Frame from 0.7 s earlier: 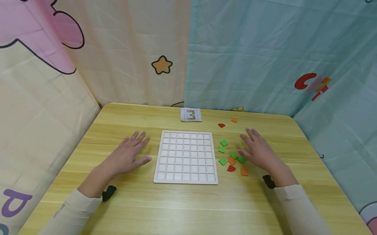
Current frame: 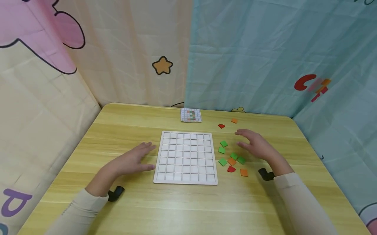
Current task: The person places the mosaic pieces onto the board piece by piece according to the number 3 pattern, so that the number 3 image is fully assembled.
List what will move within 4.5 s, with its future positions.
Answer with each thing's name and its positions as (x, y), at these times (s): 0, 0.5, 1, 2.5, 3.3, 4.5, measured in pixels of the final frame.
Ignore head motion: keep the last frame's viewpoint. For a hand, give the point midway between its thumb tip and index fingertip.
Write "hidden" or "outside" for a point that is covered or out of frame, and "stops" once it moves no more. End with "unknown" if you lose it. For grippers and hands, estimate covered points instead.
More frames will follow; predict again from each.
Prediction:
left hand: (153, 157) (158, 160) (160, 165) (160, 168) unknown
right hand: (236, 139) (236, 134) (234, 134) (227, 137) (225, 140) (222, 144)

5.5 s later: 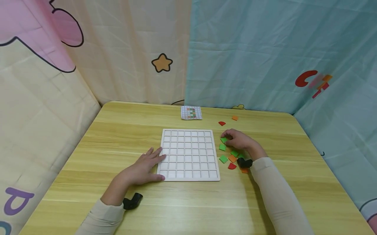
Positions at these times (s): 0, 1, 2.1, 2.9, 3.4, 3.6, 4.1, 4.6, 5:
green square mosaic tile: (224, 140) (224, 140) (225, 137) (217, 137) (210, 136) (208, 135) (201, 133) (194, 134) (190, 135)
right hand: (223, 141) (222, 141) (223, 139) (215, 138) (208, 137) (205, 137) (198, 135) (191, 135) (187, 136)

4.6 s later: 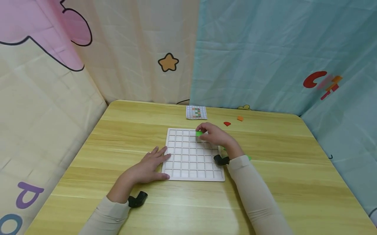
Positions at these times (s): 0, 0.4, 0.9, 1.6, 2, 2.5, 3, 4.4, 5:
green square mosaic tile: (199, 134) (195, 134) (194, 135) (193, 137) stops
right hand: (196, 135) (192, 136) (191, 137) (190, 139) (190, 139) (190, 139) (190, 139) (195, 132) (209, 127)

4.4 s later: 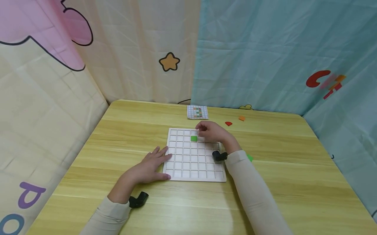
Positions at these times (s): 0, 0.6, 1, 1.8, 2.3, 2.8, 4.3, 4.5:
right hand: (196, 132) (210, 127) (220, 126) (227, 124) (228, 122) (227, 124) stops

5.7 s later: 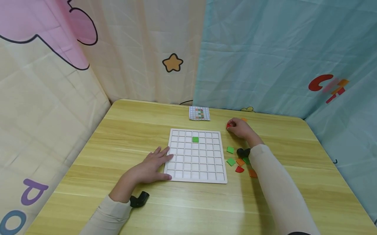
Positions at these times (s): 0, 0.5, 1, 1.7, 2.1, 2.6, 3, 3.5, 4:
red quarter-circle mosaic tile: (229, 125) (229, 125) (227, 123) (220, 123) (217, 125) (212, 126) (209, 128) (207, 132) (204, 133)
right hand: (227, 126) (227, 126) (225, 124) (218, 124) (214, 126) (209, 128) (207, 129) (204, 133) (201, 135)

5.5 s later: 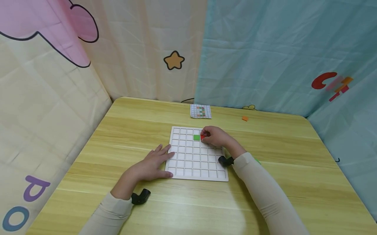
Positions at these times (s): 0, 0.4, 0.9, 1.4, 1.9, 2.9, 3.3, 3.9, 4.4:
right hand: (201, 139) (200, 139) (201, 138) (207, 132) (220, 125) (242, 119) (243, 118) (242, 120) (242, 122)

